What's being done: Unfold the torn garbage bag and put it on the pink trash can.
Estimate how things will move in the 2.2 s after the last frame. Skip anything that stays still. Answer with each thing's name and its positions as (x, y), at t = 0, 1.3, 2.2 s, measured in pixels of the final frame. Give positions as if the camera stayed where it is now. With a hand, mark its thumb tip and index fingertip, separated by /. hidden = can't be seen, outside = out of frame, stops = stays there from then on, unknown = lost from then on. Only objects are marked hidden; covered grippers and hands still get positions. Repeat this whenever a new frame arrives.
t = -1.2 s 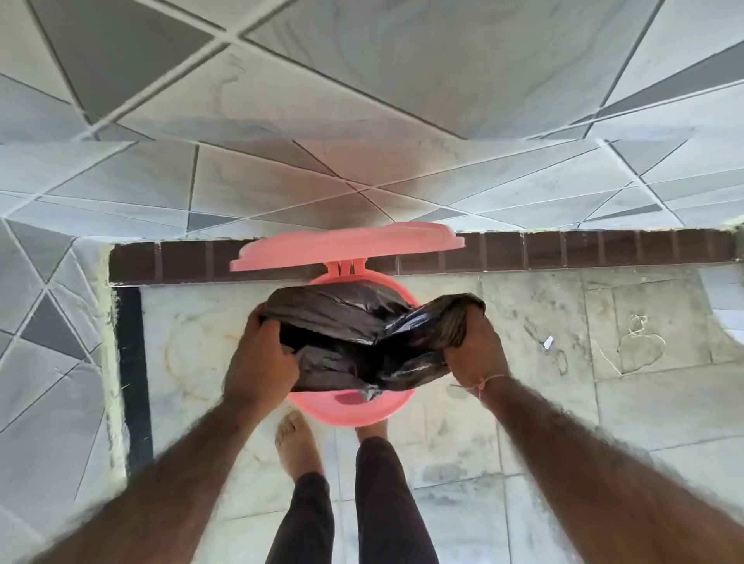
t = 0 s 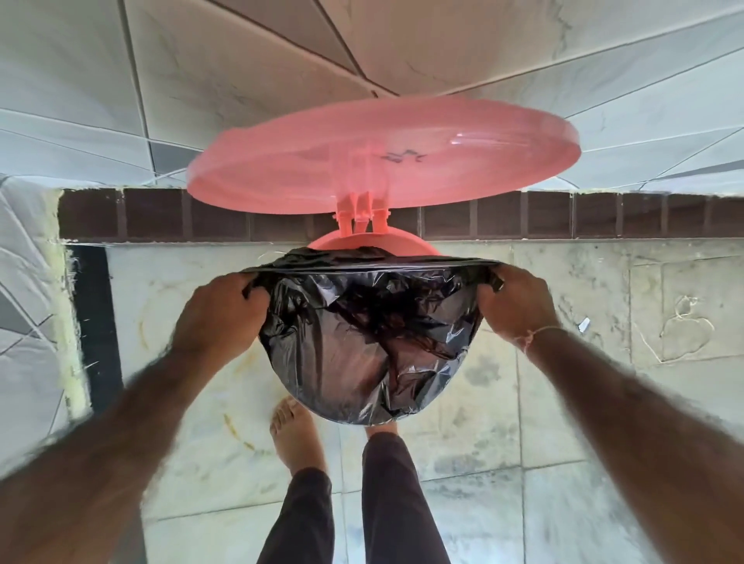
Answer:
left hand: (257, 287)/(258, 293) (252, 318)/(258, 326) (238, 342)/(251, 327)
right hand: (485, 284)/(484, 278) (487, 327)/(484, 316) (471, 354)/(459, 354)

